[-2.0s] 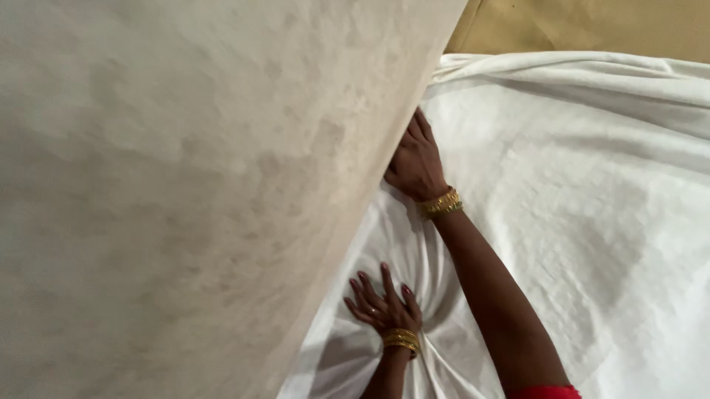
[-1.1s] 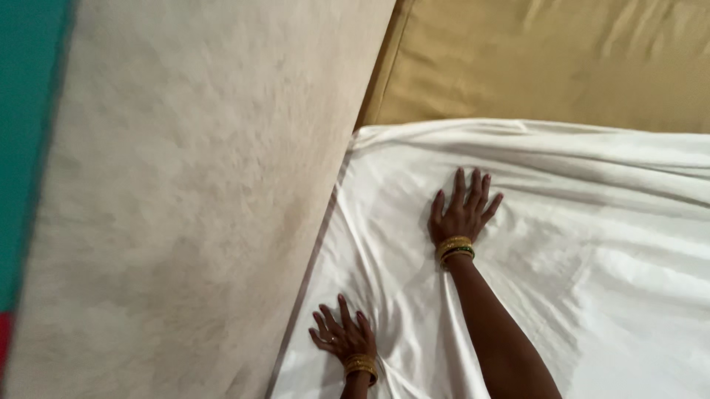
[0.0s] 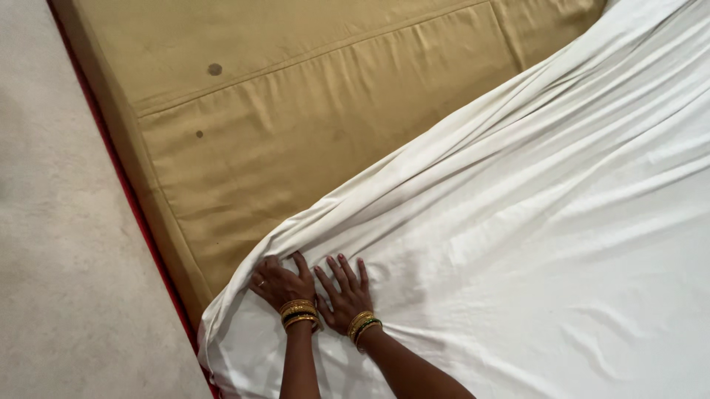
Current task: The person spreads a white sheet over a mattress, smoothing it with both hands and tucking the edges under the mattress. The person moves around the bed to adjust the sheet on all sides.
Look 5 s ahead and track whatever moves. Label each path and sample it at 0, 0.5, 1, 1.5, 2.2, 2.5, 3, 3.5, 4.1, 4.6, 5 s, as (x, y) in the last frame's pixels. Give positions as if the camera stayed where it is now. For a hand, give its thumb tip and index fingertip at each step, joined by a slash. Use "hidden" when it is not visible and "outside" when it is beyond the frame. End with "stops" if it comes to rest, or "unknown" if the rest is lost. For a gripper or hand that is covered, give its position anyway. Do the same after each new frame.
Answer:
white bed sheet: (521, 244) (508, 231) (471, 218) (448, 233) (373, 169) (369, 165) (379, 181) (353, 200) (338, 199) (331, 194) (335, 187)
left hand: (295, 254)/(277, 257) (283, 258)/(281, 261) (294, 268)/(277, 260) (307, 269)/(291, 270) (296, 259)/(268, 244) (299, 257)/(275, 239) (302, 257)/(278, 240) (299, 255)/(274, 238) stops
right hand: (320, 297)/(318, 267) (319, 260)/(316, 247) (349, 199)/(348, 196) (337, 213)/(346, 210) (207, 167)/(178, 158) (221, 132)/(204, 127) (264, 184)/(252, 155) (225, 190)/(203, 182) (177, 206)/(159, 197) (165, 208)/(144, 188) (156, 213)/(143, 182)

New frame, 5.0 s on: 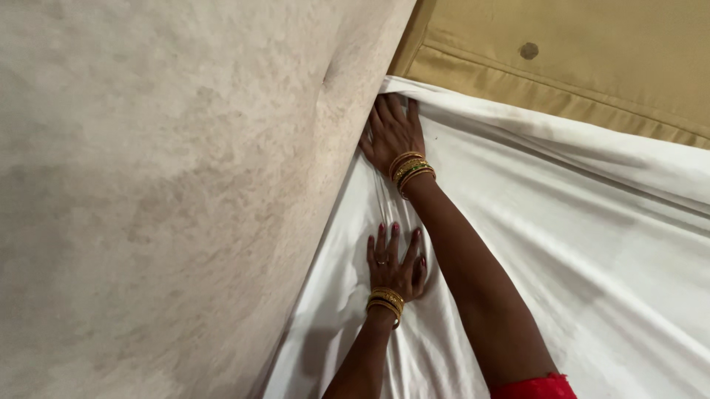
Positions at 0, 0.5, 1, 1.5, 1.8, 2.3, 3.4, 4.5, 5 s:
white bed sheet: (521, 249) (515, 244) (506, 241) (530, 247) (554, 257) (560, 257) (496, 251) (521, 269) (544, 273)
left hand: (420, 260)/(417, 229) (419, 260)/(416, 230) (420, 263)/(417, 232) (419, 262)/(417, 231) (418, 259)/(416, 229) (419, 256)/(414, 225) (362, 215)/(333, 193) (378, 208)/(345, 180) (359, 207)/(347, 184)
right hand: (358, 131)/(370, 96) (362, 136)/(361, 114) (355, 131)/(353, 110) (378, 147)/(377, 127) (458, 155)/(465, 119) (467, 141)/(487, 101) (340, 186)/(337, 167) (452, 180)/(459, 180) (488, 160)/(503, 156)

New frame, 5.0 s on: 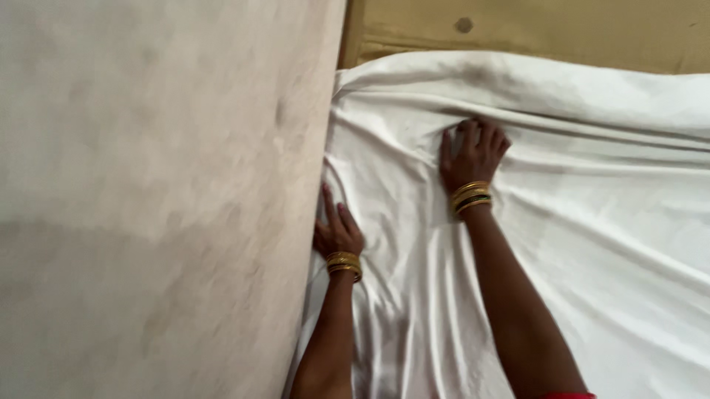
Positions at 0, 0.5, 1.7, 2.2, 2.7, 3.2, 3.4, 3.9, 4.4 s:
white bed sheet: (521, 227) (577, 227) (622, 194) (640, 166) (568, 171) (598, 46) (601, 52) (590, 45) (589, 67)
left hand: (341, 206)/(324, 186) (345, 212)/(324, 193) (435, 97)/(424, 68) (415, 111)/(406, 83) (434, 109)/(406, 78) (436, 105)/(423, 76) (438, 103)/(425, 73) (439, 105)/(428, 73) (438, 102)/(429, 70)
right hand: (450, 133)/(463, 127) (442, 144)/(458, 128) (499, 124)/(510, 121) (552, 83)/(548, 74) (553, 106)/(542, 102) outside outside outside (482, 29)/(475, 12)

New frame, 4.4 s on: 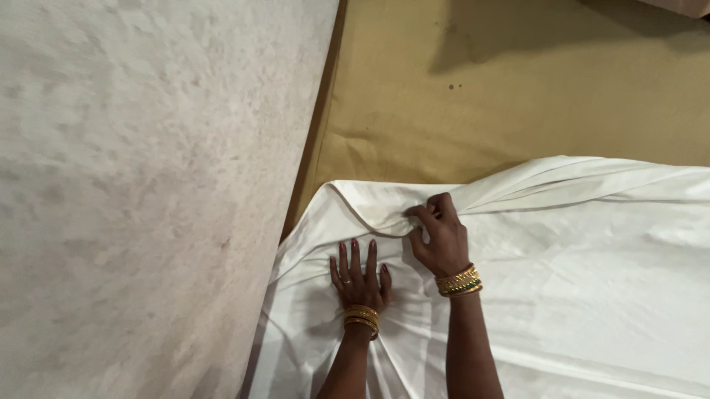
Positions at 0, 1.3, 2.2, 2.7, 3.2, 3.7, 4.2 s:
white bed sheet: (505, 283) (466, 245) (483, 228) (534, 237) (573, 249) (573, 254) (567, 242)
left hand: (381, 267)/(373, 243) (381, 268)/(365, 246) (384, 270)/(369, 244) (382, 265)/(374, 238) (395, 202)/(378, 184) (427, 108)/(406, 82) (403, 110)/(371, 96)
right hand: (417, 227)/(411, 212) (325, 131)/(324, 106) (327, 127)/(325, 92) (436, 149)/(450, 108) (454, 143)/(463, 109) (458, 146)/(465, 113) (459, 145)/(467, 113)

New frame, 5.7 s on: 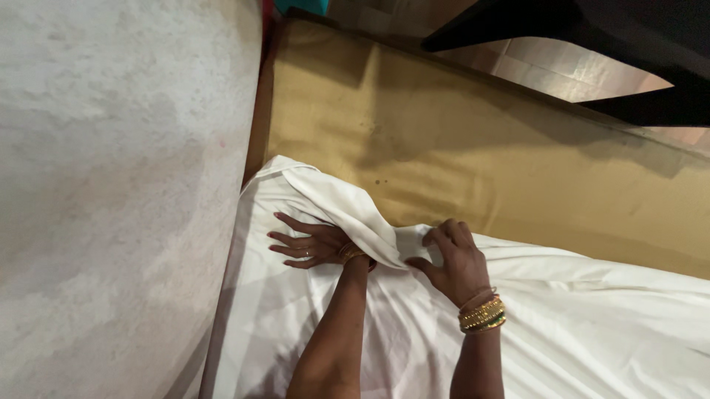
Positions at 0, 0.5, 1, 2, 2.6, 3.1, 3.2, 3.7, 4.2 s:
white bed sheet: (444, 310) (440, 295) (466, 267) (443, 222) (438, 198) (436, 192) (432, 191) (438, 194) (432, 189)
left hand: (302, 216)/(275, 215) (315, 212)/(279, 215) stops
right hand: (408, 260)/(427, 238) (453, 199)/(451, 199) (364, 137)/(363, 136) (310, 76)/(300, 62) (282, 47)/(281, 21) (275, 39)/(275, 20) (275, 40)/(276, 17) (280, 74)/(286, 61) (265, 53)/(280, 32)

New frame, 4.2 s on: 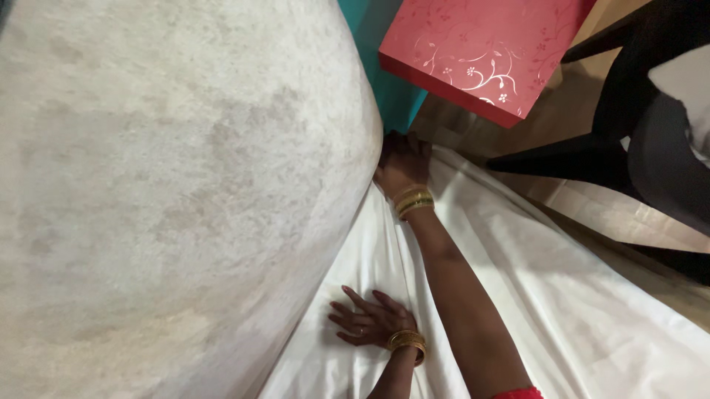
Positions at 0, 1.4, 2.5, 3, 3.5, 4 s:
white bed sheet: (488, 299) (501, 343) (458, 361) outside outside outside
left hand: (373, 289)/(342, 288) (348, 244)/(323, 239) (316, 308)/(298, 304) (287, 376)/(266, 354) outside/(271, 381) (357, 395)/(352, 362)
right hand: (367, 159)/(382, 146) (406, 243)/(421, 211) (358, 342)/(354, 320) (330, 357)/(345, 326) (260, 398)/(267, 364) (403, 336)/(423, 314)

